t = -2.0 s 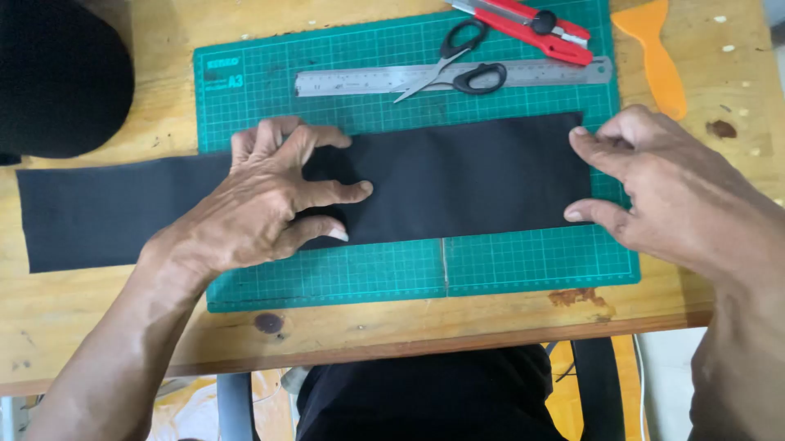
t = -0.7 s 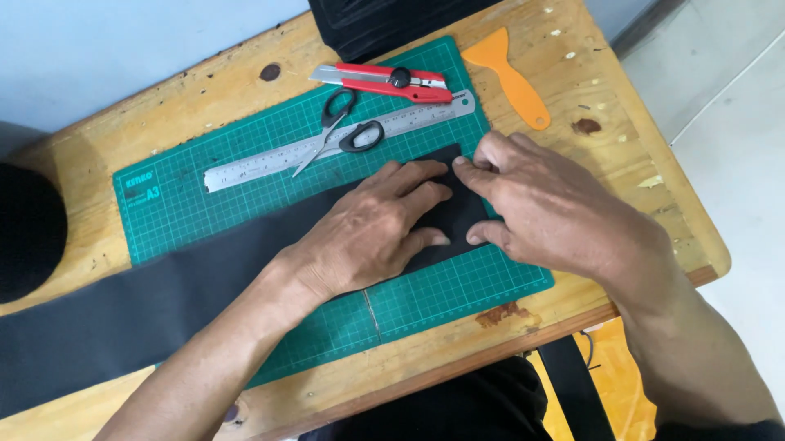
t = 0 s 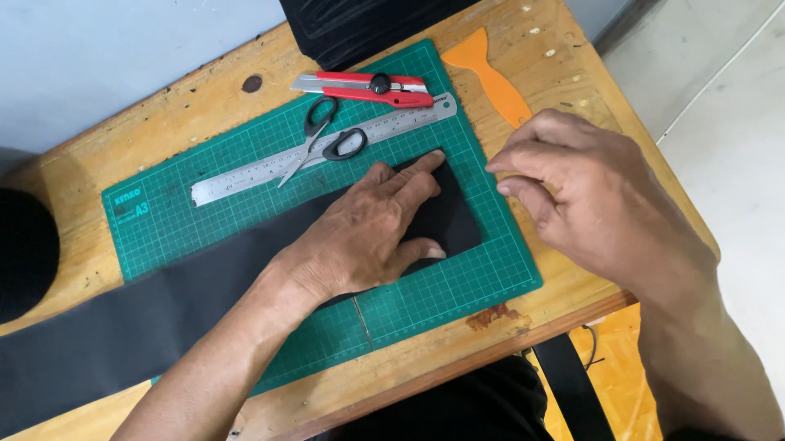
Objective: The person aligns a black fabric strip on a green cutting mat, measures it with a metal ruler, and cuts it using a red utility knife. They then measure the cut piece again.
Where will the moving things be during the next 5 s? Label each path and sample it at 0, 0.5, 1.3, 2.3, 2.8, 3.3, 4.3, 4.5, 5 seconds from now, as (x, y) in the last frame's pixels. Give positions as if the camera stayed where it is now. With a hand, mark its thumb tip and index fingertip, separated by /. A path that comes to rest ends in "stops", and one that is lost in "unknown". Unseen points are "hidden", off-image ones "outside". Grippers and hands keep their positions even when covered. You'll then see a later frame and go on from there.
black fabric strip: (211, 292) (211, 291) (209, 294) (234, 287) (222, 295) (196, 309) (215, 301) (226, 297) (227, 300)
left hand: (439, 256)/(436, 198) (440, 256)/(440, 201) (438, 259)/(434, 208) (364, 287)/(369, 242) (276, 309)/(294, 276) (277, 337)/(293, 276) (264, 343)/(280, 269) (259, 341)/(272, 272) (244, 344)/(268, 274)
right hand: (497, 187)/(489, 169) (463, 251)/(459, 227) (461, 237)/(448, 224) (449, 237)/(439, 188) (450, 236)/(439, 191) (443, 246)/(429, 195) (454, 252)/(435, 199) (452, 247)/(437, 197) (461, 242)/(441, 194)

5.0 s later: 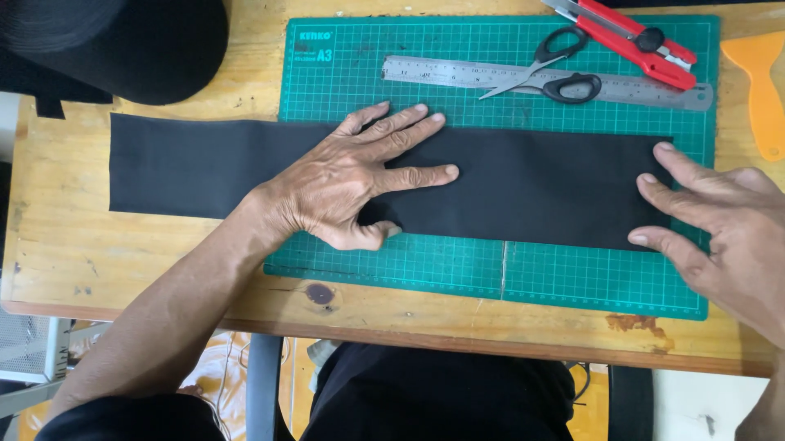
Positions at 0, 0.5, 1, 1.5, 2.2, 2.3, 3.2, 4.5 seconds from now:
black fabric strip: (380, 180) (382, 178) (380, 176) (371, 163) (389, 172) (392, 177) (379, 180) (379, 172)
left hand: (388, 229)/(453, 173) (407, 236)/(453, 174) (410, 232)/(457, 170) (416, 225)/(464, 167) (415, 223)/(460, 169) (413, 222)/(456, 170) (414, 228)/(446, 178) (419, 216)/(456, 161)
right hand: (641, 234)/(645, 178) (639, 237)/(644, 182) (653, 238)/(644, 184) (668, 243)/(653, 177) (662, 245)/(648, 182) (663, 239)/(647, 184) (660, 245)/(646, 182) (666, 236)/(653, 176)

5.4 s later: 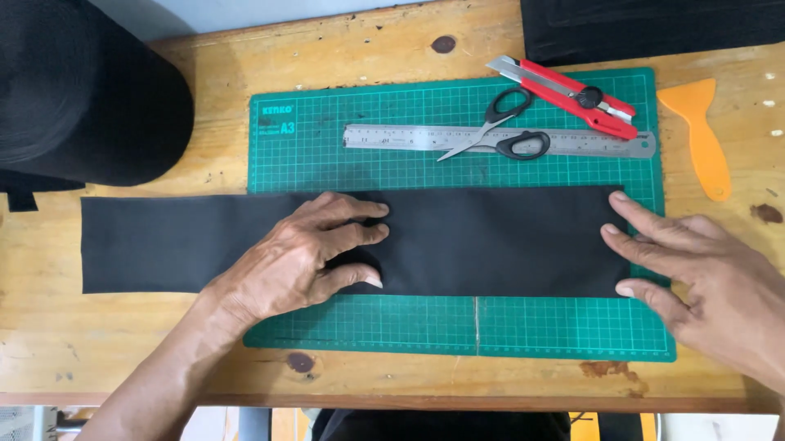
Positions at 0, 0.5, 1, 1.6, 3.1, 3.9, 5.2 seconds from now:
black fabric strip: (353, 243) (334, 244) (323, 239) stops
metal ruler: (498, 141) (498, 141) (498, 141) (489, 142) hidden (404, 269) (401, 270)
left hand: (376, 278)/(384, 234) (365, 276)/(378, 235) (365, 273)/(374, 232) (368, 270)/(378, 229) (366, 265)/(377, 226) (361, 269)/(374, 228) (392, 290)/(388, 205)
right hand: (628, 284)/(600, 232) (629, 287)/(600, 232) (492, 152)/(497, 127) (408, 155)/(400, 120) unknown

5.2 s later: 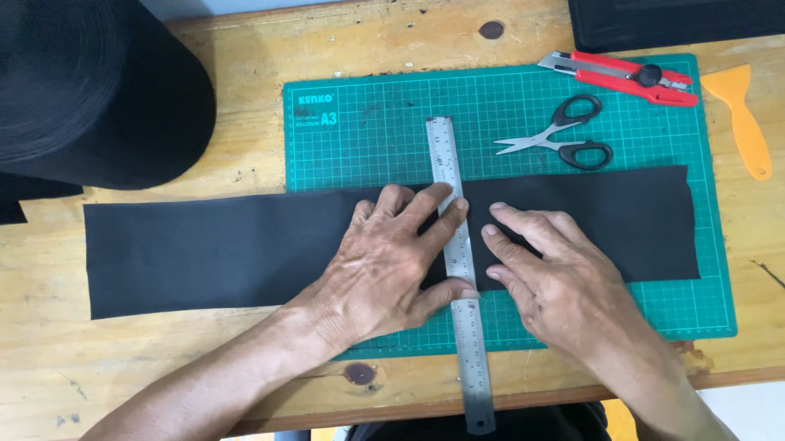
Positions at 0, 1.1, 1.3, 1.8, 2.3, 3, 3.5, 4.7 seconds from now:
metal ruler: (460, 271) (428, 270) (430, 271) (428, 270) stops
left hand: (474, 292)/(462, 201) (441, 301)/(421, 213) (442, 302)/(422, 215) (440, 302)/(422, 212) (434, 283)/(422, 211) stops
right hand: (490, 272)/(486, 227) (488, 269)/(485, 229) (488, 270)/(485, 230) (490, 271)/(485, 231) (485, 275)/(484, 231) (485, 276)/(483, 232) (484, 276)/(483, 233) (437, 386)/(488, 229)

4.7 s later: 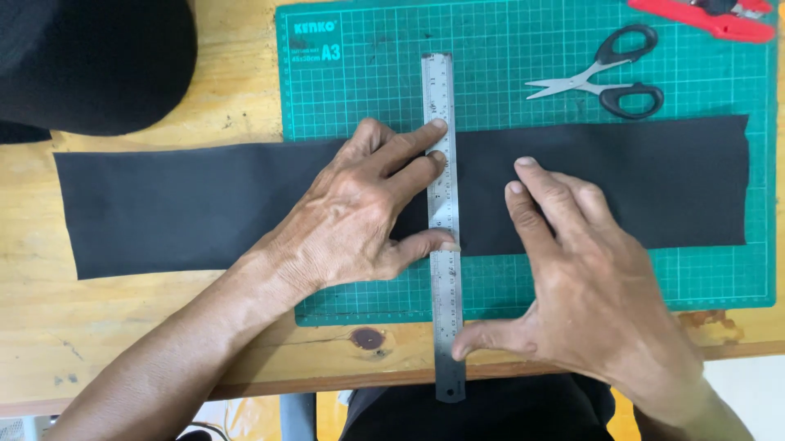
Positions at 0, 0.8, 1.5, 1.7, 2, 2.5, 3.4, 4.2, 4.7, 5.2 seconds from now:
left hand: (453, 246)/(438, 164) (453, 247)/(439, 165) (452, 249)/(440, 165) (452, 249)/(440, 165) (451, 249)/(439, 165) (451, 249)/(439, 165) (449, 250)/(439, 165) (448, 248)/(437, 165) (447, 273)/(438, 162) (450, 274)/(438, 164)
right hand: (451, 352)/(516, 184) (444, 335)/(514, 182) (444, 334)/(513, 185) (442, 334)/(513, 185) (443, 335)/(513, 183) (442, 335)/(513, 185) (443, 336)/(511, 185) (442, 336)/(512, 185) (445, 334)/(512, 185) (448, 342)/(512, 184)

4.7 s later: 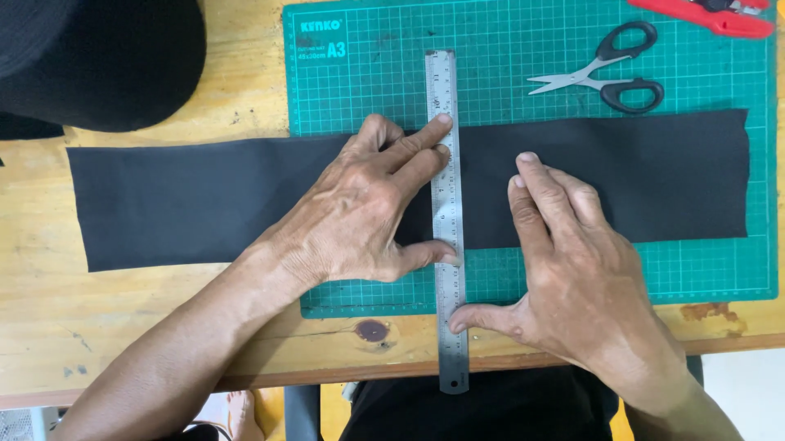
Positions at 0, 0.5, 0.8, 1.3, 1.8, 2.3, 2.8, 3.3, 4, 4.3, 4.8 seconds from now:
red utility knife: (699, 11) (699, 11) (699, 11) (699, 11) (699, 11) outside outside (684, 212) (507, 214) (494, 207) (481, 204)
left hand: (452, 266)/(443, 156) (455, 267)/(443, 158) (452, 267)/(442, 159) (450, 275)/(444, 167) (452, 275)/(444, 171) (457, 260)/(450, 165) (461, 265)/(448, 175) (460, 263)/(448, 171) (455, 265)/(452, 166) (453, 262)/(446, 179) (449, 261)/(441, 180)
right hand: (450, 327)/(516, 178) (453, 335)/(517, 177) (454, 336)/(514, 178) (458, 334)/(518, 180) (464, 333)/(526, 185) (712, 20)/outside (761, 37)/outside (672, 228)/(687, 127) (484, 231)/(513, 160) (472, 245)/(500, 159) (474, 246)/(489, 155)

